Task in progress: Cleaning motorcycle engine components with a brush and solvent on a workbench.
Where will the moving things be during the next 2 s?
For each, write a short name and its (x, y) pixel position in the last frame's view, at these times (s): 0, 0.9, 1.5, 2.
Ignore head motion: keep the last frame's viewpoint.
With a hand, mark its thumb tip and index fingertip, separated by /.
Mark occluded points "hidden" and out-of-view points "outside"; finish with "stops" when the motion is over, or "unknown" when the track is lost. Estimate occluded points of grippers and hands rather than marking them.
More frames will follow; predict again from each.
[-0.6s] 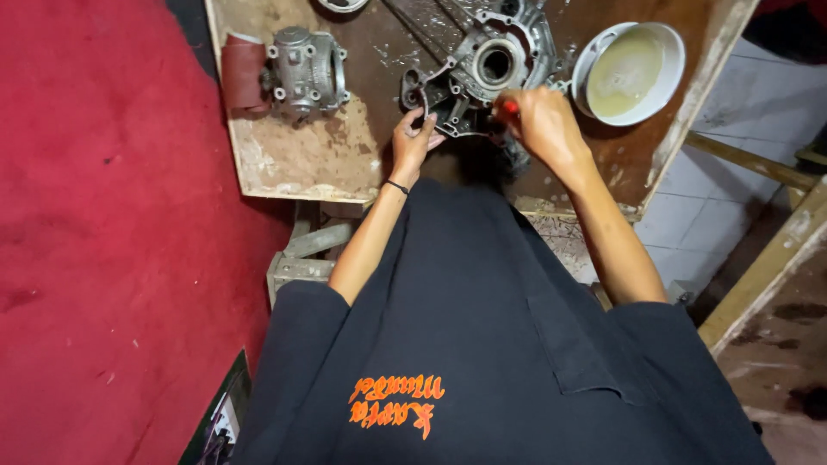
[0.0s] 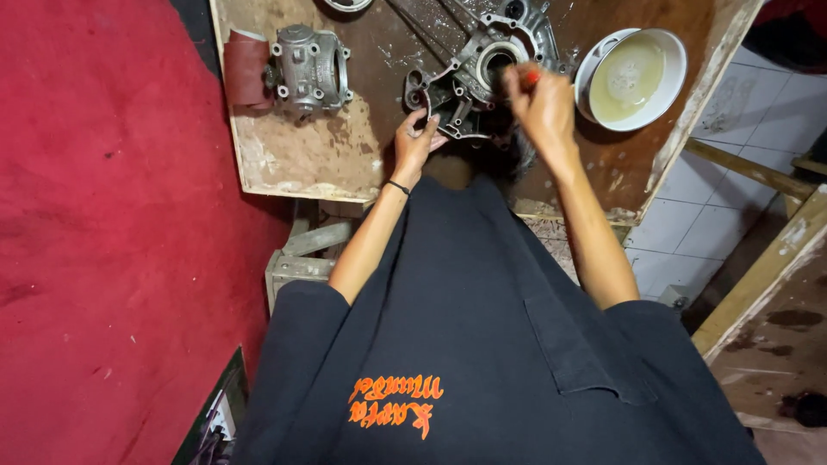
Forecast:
cleaning brush with red-tipped yellow handle: (519, 81) (500, 56) (509, 58) (479, 92)
right hand: (515, 74)/(513, 72) (505, 63)/(499, 51) (502, 53)/(502, 56) (491, 97)/(484, 93)

